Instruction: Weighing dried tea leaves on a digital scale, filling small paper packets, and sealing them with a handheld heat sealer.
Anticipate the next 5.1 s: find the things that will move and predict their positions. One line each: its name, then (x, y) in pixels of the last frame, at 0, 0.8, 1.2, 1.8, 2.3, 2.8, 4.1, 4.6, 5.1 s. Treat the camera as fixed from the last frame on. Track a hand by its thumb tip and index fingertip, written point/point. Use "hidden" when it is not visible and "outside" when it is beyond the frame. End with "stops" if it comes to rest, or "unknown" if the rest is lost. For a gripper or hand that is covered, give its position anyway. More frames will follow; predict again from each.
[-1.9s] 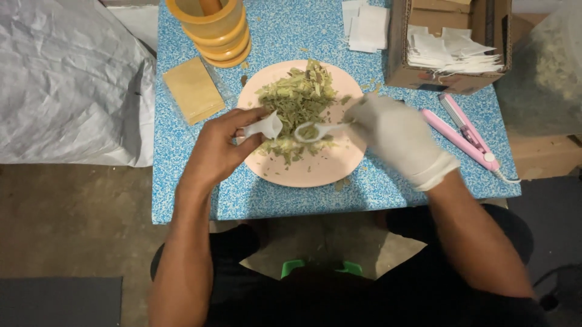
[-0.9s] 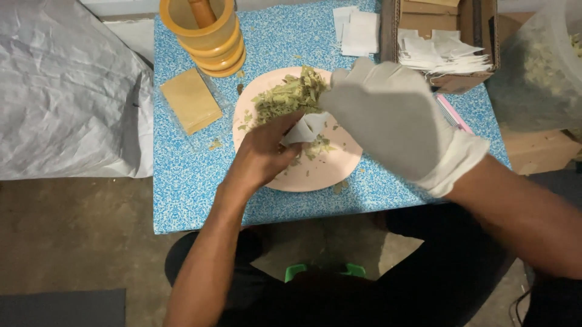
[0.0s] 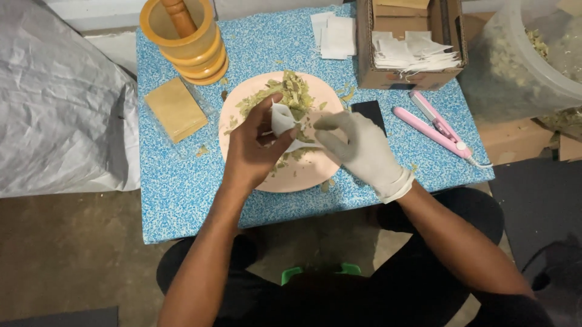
white paper tea bag: (283, 120) (299, 108) (293, 108) (292, 110) (287, 102) (295, 108) (377, 108) stops
left hand: (294, 134)/(278, 96) (281, 119)/(283, 112) (275, 116)/(276, 113) (278, 118)/(279, 111) (290, 115)/(279, 117) (297, 119)/(284, 98) (276, 112)/(265, 72) (269, 107)/(257, 75) (261, 104)/(253, 78)
right hand: (315, 130)/(315, 125) (312, 105)/(307, 102) (310, 106)/(307, 96) (311, 102)/(305, 101) (289, 112)/(298, 98) (315, 101)/(305, 93) (401, 93)/(401, 89) (438, 39)/(416, 39) (429, 71)/(414, 71)

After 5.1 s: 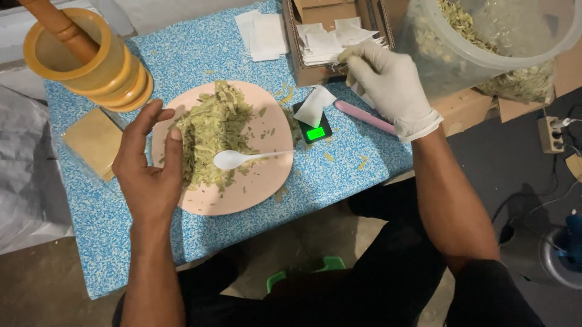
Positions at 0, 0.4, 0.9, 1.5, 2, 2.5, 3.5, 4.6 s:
white paper tea bag: (314, 106) (314, 106) (314, 106) (315, 106) (315, 106) (311, 110) (312, 107) (239, 138)
left hand: (173, 130)/(157, 104) (175, 130)/(164, 104) (180, 131)/(169, 107) (178, 130)/(169, 106) (179, 133)/(168, 104) (184, 136)/(175, 108) (193, 136)/(186, 108) (245, 145)/(246, 129)
right hand: (353, 62)/(339, 64) (353, 81)/(339, 85) (340, 102)/(319, 97) (347, 93)/(325, 89) (350, 91)/(332, 87) (340, 94)/(324, 93) (342, 98)/(323, 94) (256, 131)/(255, 106)

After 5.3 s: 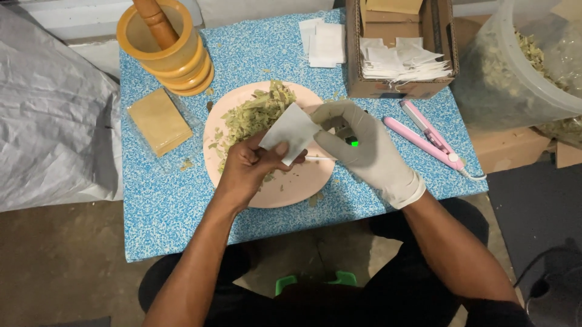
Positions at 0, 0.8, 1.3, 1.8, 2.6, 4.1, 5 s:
white plastic spoon: (309, 158) (309, 158) (309, 158) (291, 158) (318, 117) (306, 139) (303, 144)
white paper tea bag: (290, 134) (294, 143) (286, 135) (238, 123) (253, 133) (269, 149) (273, 143)
left hand: (298, 146)/(300, 134) (299, 155)/(291, 128) (282, 153)/(271, 124) (223, 137)/(220, 105) (236, 143)/(233, 107) (256, 142)/(262, 132) (263, 156)/(262, 130)
right hand: (315, 134)/(311, 118) (312, 131)/(305, 127) (318, 121)/(307, 117) (303, 156)/(304, 155) (337, 121)/(335, 109) (326, 137)/(319, 134) (318, 144)/(310, 138)

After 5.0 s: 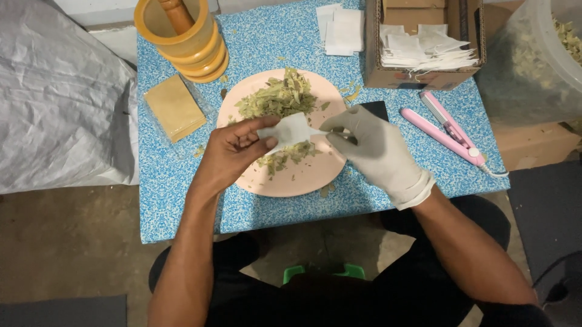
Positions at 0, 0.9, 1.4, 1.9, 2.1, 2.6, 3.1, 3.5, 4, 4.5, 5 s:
white plastic spoon: (316, 133) (316, 134) (313, 133) (309, 134) (309, 133) (319, 133) (306, 150) stops
white paper tea bag: (286, 132) (283, 131) (281, 132) (274, 131) (273, 132) (248, 119) (238, 112) (256, 108) (294, 90) (296, 99) (384, 95)
left hand: (275, 144)/(275, 118) (282, 153)/(277, 115) (277, 142)/(271, 126) (263, 133)/(262, 126) (263, 133)/(261, 126) (237, 122)/(240, 116) (212, 102)/(242, 108) (237, 104)/(243, 86) (274, 110)/(270, 98) (282, 110)/(282, 103) (258, 110)/(255, 84)
right hand: (332, 134)/(323, 127) (328, 135)/(322, 126) (327, 137)/(320, 128) (324, 134)/(320, 125) (325, 136)/(320, 127) (334, 134)/(332, 126) (311, 151)/(317, 143) (306, 105)/(300, 88) (310, 80)/(303, 78) (313, 93)/(311, 78) (388, 98)/(394, 92)

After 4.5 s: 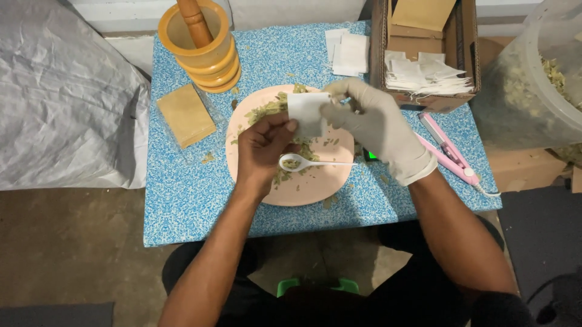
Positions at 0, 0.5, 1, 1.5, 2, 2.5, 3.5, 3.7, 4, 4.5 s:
white paper tea bag: (308, 114) (388, 115) (383, 129) (383, 129) (383, 129) (383, 129) (361, 137) (338, 149) (314, 136) (295, 133)
left hand: (294, 124)/(293, 118) (271, 123)/(271, 98) (272, 120)/(271, 99) (262, 117)/(265, 102) (257, 115)/(268, 101) (260, 116)/(271, 104) (322, 148)/(321, 125) (338, 164)/(332, 141) (311, 138)/(312, 134) (307, 141)/(304, 120)
right hand: (325, 110)/(324, 96) (391, 118)/(397, 113) (408, 128)/(412, 108) (428, 101)/(420, 116) (414, 120)/(416, 118) (410, 121)/(407, 117) (379, 133)/(362, 122) (359, 139)/(343, 131) (390, 117)/(380, 102) (428, 149)/(456, 151)

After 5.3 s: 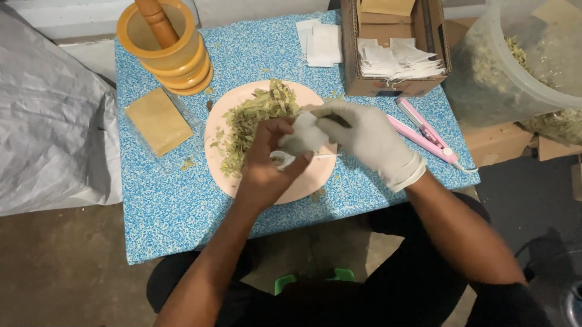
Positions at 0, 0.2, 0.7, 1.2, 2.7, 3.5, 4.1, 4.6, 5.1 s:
white paper tea bag: (306, 134) (314, 136) (307, 132) (295, 125) (291, 124) (291, 111) (293, 140) (289, 130) (285, 127)
pink handheld heat sealer: (423, 134) (423, 134) (423, 134) (422, 126) (322, 103) (322, 111) (316, 122) (312, 125) (311, 122)
left hand: (309, 150)/(290, 132) (303, 147)/(288, 126) (292, 141)/(295, 116) (282, 135)/(275, 98) (280, 134)/(265, 100) (279, 137)/(260, 96) (280, 141)/(275, 115) (281, 142)/(276, 117) (278, 136)/(273, 111)
right hand: (318, 119)/(314, 114) (325, 120)/(315, 112) (406, 109)/(411, 95) (407, 141)/(427, 129) (320, 124)/(308, 105) (318, 130)/(305, 104) (313, 136)/(295, 117) (308, 137)/(297, 111) (302, 133)/(291, 111)

